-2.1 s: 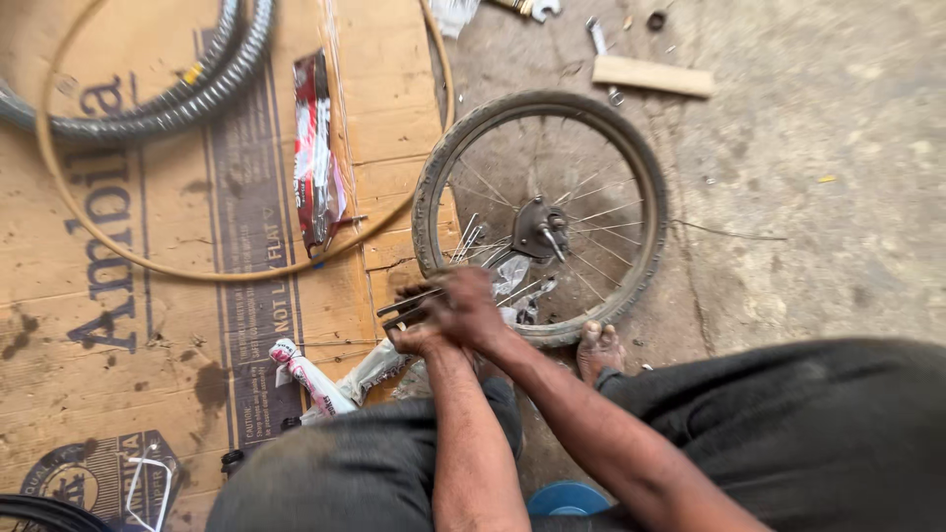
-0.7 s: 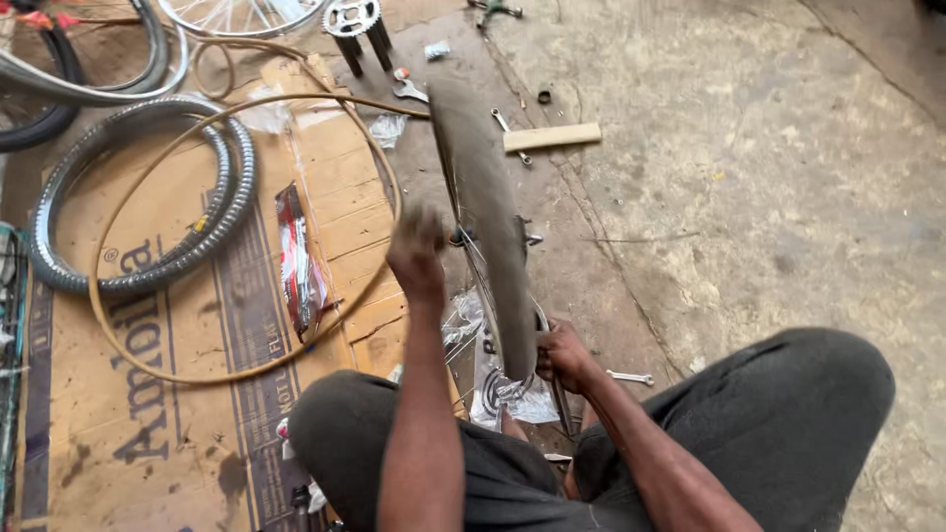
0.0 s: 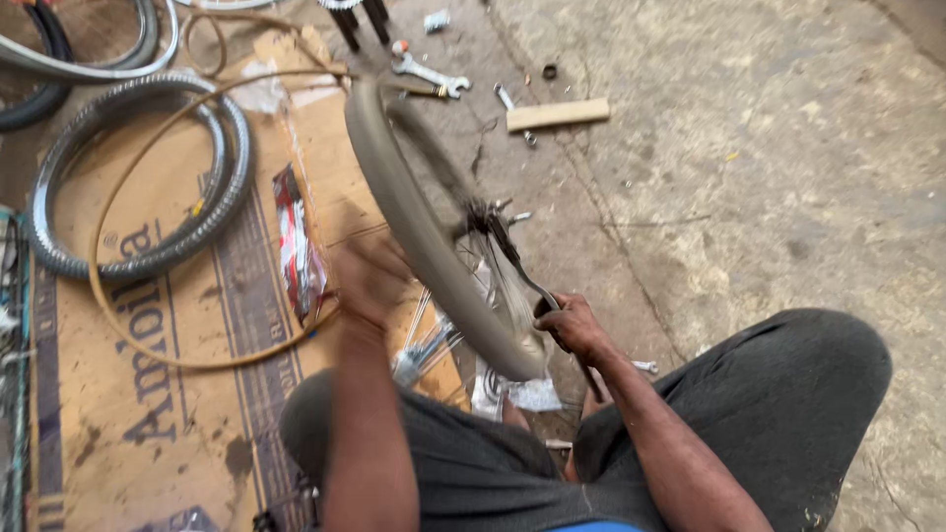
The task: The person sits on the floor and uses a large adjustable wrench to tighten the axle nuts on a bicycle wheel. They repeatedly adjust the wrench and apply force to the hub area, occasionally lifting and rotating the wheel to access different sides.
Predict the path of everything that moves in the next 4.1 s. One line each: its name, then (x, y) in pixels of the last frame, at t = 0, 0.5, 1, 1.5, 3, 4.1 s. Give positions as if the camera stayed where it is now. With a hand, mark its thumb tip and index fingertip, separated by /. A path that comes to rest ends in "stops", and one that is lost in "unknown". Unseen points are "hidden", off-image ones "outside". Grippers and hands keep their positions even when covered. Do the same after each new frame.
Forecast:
bicycle wheel with dusty tire: (448, 226) (447, 227) (460, 174) (475, 124) (565, 242) (556, 226)
large long-handled wrench: (538, 296) (533, 282) (523, 241) (525, 230) (644, 169) (651, 148)
left hand: (343, 208)/(366, 210) (322, 293)/(372, 271) (487, 234)/(419, 196) (407, 113)/(377, 22) (540, 299)/(536, 298) (500, 263)/(505, 271)
right hand: (540, 322)/(540, 320) (532, 312)/(532, 307) (510, 277)/(515, 279) (512, 231)/(516, 228) (627, 165)/(601, 184) (633, 141)/(612, 175)

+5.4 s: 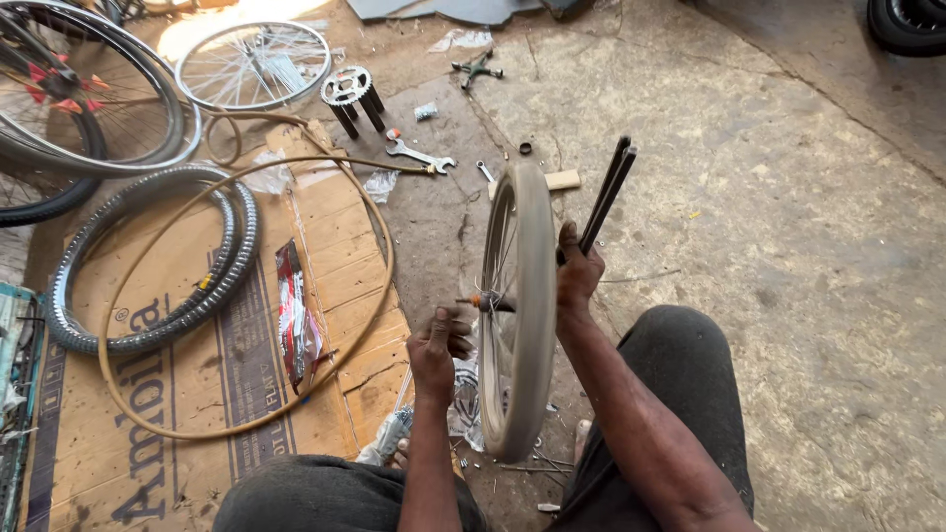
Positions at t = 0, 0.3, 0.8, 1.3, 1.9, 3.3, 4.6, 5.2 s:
bicycle wheel with dusty tire: (519, 307) (523, 303) (517, 302) (509, 306) (495, 291) (487, 279) (460, 271) (463, 271)
large long-handled wrench: (590, 233) (597, 231) (585, 233) (580, 241) (588, 255) (629, 279) stops
left hand: (439, 315)/(462, 317) (478, 333)/(502, 347) (460, 331)/(471, 328) (451, 310)/(467, 314) (499, 331)/(446, 298) (476, 252)/(451, 237) (439, 245)/(416, 225) (438, 256)/(412, 228)
right hand: (571, 224)/(562, 252) (583, 225)/(559, 236) (567, 220)/(562, 255) (562, 226)/(550, 242) (576, 239)/(566, 256) (528, 302)/(531, 303) (506, 347)/(512, 336) (513, 336)/(512, 326)

